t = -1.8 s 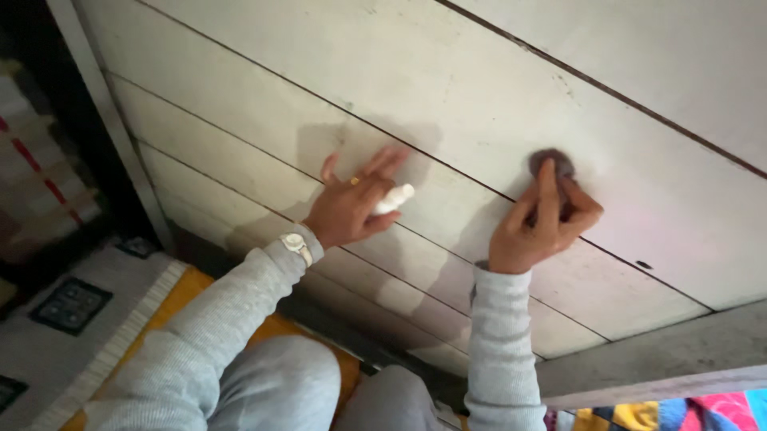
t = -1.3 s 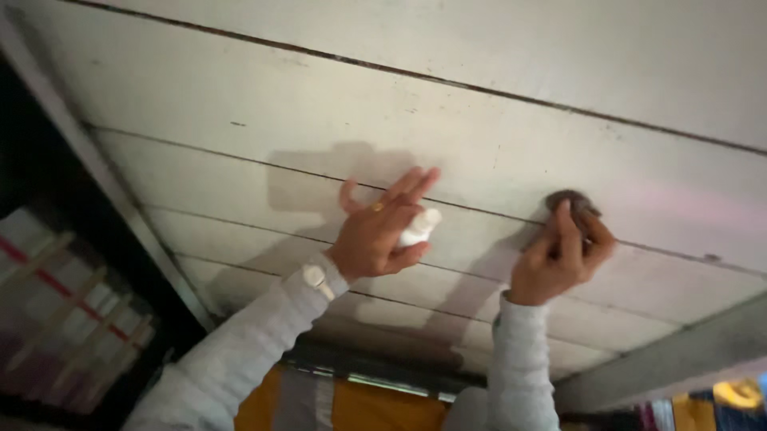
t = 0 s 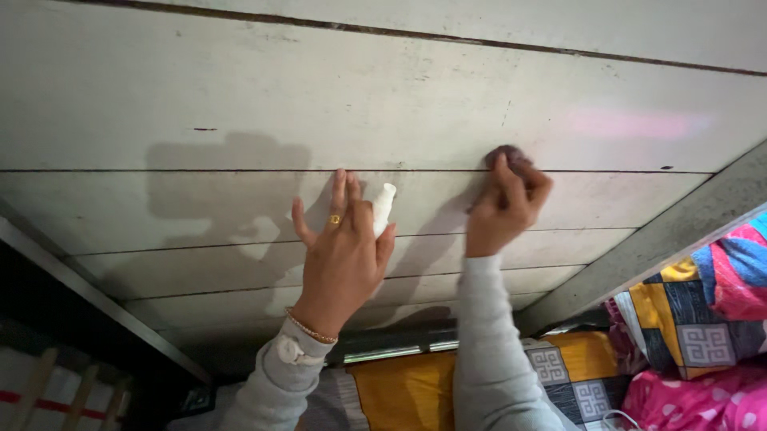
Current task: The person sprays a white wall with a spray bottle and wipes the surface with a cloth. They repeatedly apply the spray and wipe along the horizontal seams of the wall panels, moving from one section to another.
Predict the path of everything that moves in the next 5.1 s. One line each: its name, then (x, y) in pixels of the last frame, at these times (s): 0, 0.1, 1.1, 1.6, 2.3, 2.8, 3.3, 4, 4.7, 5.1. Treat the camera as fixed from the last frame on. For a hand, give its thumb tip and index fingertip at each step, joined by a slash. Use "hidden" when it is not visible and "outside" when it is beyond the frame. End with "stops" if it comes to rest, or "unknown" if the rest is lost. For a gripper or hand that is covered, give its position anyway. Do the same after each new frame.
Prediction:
dark purple cloth: (507, 163) (430, 166) (502, 158) (506, 144) (505, 143) (503, 143) (416, 158) (463, 119) (544, 86) (536, 82)
left hand: (393, 227)/(366, 197) (394, 226)/(368, 208) (394, 230)/(368, 210) (396, 231)/(370, 212) (394, 234)/(367, 214) (394, 233)/(368, 220) (391, 232)/(369, 218) (385, 231)/(362, 213) (379, 231)/(357, 215) (378, 229)/(354, 214)
right hand: (492, 174)/(488, 156) (437, 179)/(428, 165) (487, 180)/(486, 152) (484, 170)/(490, 139) (490, 168)/(488, 142) (490, 163)/(490, 147) (428, 164)/(424, 147) (461, 154)/(450, 126) (509, 131)/(513, 87) (503, 124)/(497, 89)

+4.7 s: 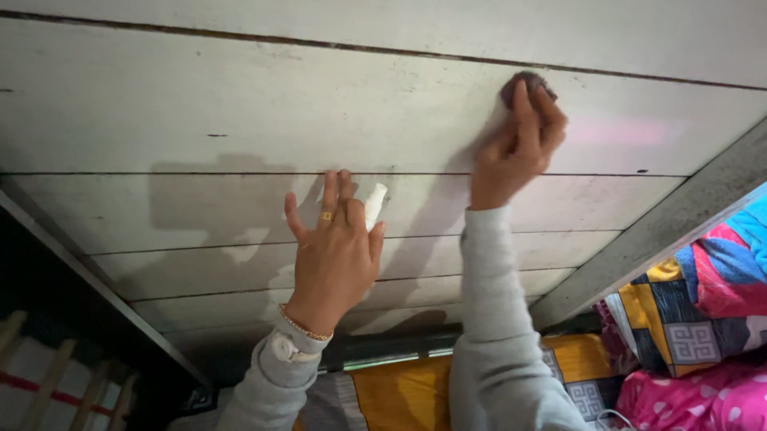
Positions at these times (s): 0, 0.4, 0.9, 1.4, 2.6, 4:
small white spray bottle: (372, 211) (371, 210) (369, 209) (368, 210) (365, 209) (330, 204)
dark purple cloth: (527, 91) (521, 87) (471, 79) (425, 75) (462, 128) (447, 178)
left hand: (379, 226)/(358, 211) (378, 224)/(356, 210) (378, 221)/(354, 208) (377, 224)/(350, 198) (373, 225)/(349, 202) (341, 220)/(314, 195)
right hand: (498, 133)/(500, 92) (491, 126)/(485, 94) (467, 118)/(460, 82) (436, 114)/(422, 81) (448, 150)/(439, 133) (434, 186)/(424, 167)

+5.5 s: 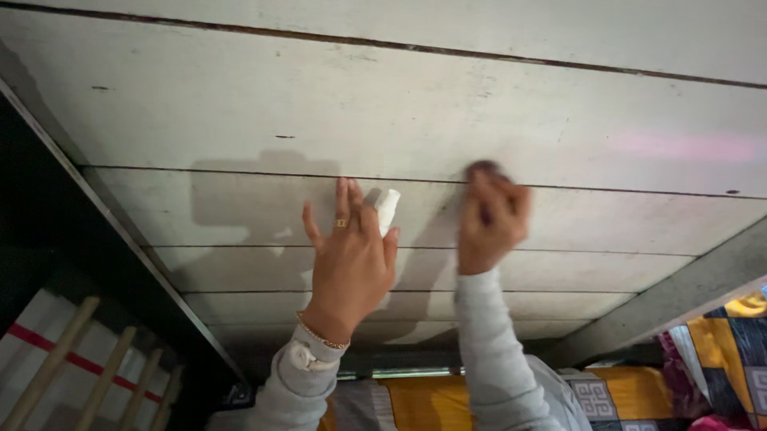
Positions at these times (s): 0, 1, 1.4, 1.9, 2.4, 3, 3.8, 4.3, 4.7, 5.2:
dark purple cloth: (485, 177) (478, 171) (521, 164) (503, 151) (483, 143) (431, 137) (462, 106) (457, 91) (491, 84) (491, 84)
right hand: (472, 184)/(474, 173) (470, 186)/(472, 169) (496, 177)/(500, 154) (492, 171)/(499, 145) (480, 169)/(479, 142) (445, 164)/(430, 136) (471, 140)/(459, 103) (462, 119)/(449, 95) (493, 113)/(487, 76) (486, 128)/(482, 86)

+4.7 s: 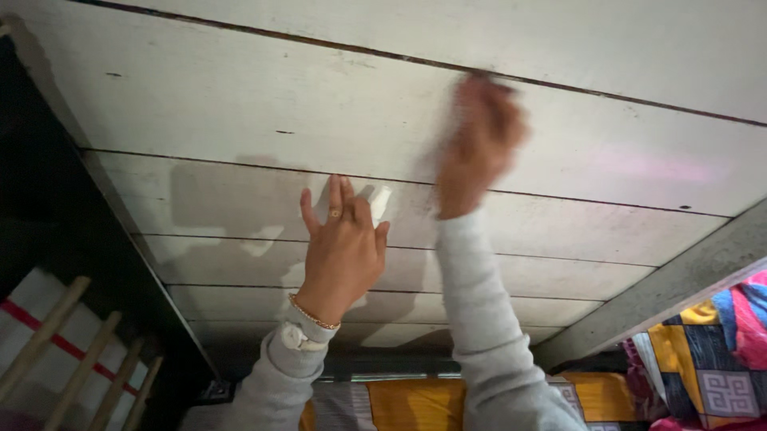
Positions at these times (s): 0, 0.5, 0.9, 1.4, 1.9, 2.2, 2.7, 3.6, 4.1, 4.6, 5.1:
small white spray bottle: (378, 207) (376, 207) (370, 209) (336, 212) (321, 206) (321, 202) stops
dark purple cloth: (484, 89) (485, 89) (466, 112) (458, 177) (444, 186) (393, 176) (407, 175) (365, 156) (399, 162) (379, 176) (392, 171)
left hand: (385, 224)/(359, 201) (383, 225)/(356, 197) (377, 226)/(354, 193) (343, 229)/(319, 201) (329, 224)/(302, 191) (330, 223)/(300, 193) (331, 223)/(298, 191) (338, 223)/(309, 199) (337, 223)/(306, 200) (338, 219)/(307, 198) (337, 221)/(310, 189)
right hand: (485, 116)/(481, 81) (478, 130)/(476, 90) (453, 137)/(443, 121) (444, 186)/(437, 170) (422, 187)/(420, 179) (390, 194)/(375, 177) (399, 188)/(388, 172) (375, 176)/(358, 161) (393, 176)/(384, 164) (388, 193)/(369, 175) (395, 186)/(380, 169)

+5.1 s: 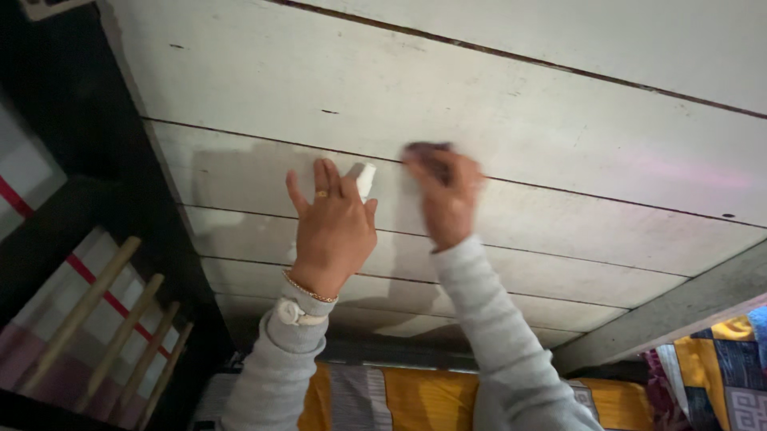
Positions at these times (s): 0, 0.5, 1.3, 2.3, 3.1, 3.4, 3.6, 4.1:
dark purple cloth: (429, 158) (454, 135) (416, 109) (419, 92) (509, 78) (535, 76) (507, 67) (513, 65)
left hand: (372, 203)/(348, 171) (374, 204)/(346, 179) stops
right hand: (430, 173)/(418, 155) (439, 150)/(428, 135) (422, 132)/(404, 110) (425, 120)/(405, 95) (491, 113)/(486, 70) (509, 113)/(504, 68) (490, 99)/(486, 57) (487, 113)/(488, 58)

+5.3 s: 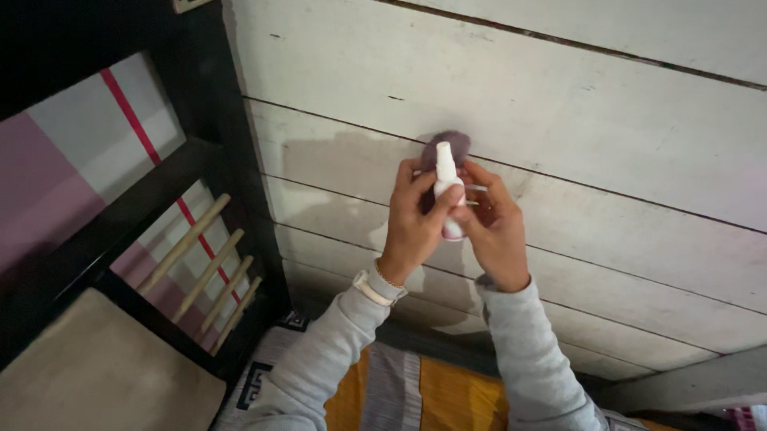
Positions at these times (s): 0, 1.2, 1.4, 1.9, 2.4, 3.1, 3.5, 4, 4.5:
small white spray bottle: (449, 195) (540, 183) (541, 181) (541, 182) (541, 184) (539, 182) stops
dark purple cloth: (446, 148) (445, 127) (451, 140) (480, 153) (468, 120) (493, 118) (487, 99) (502, 108) (475, 51)
left hand: (460, 191)/(458, 178) (439, 152)/(446, 121) (442, 152)/(456, 130) (470, 166)/(487, 141) (453, 132)/(464, 104) (475, 132)/(489, 97) (470, 120)/(485, 79) (487, 120)/(510, 87) (454, 86)/(472, 32)
right hand: (459, 206)/(467, 167) (521, 190)/(567, 170) (523, 188)/(567, 169) (521, 188)/(565, 169) (522, 188)/(565, 170) (520, 187)/(564, 168) (521, 186)/(563, 169) (521, 185)/(553, 165) (520, 185)/(549, 166)

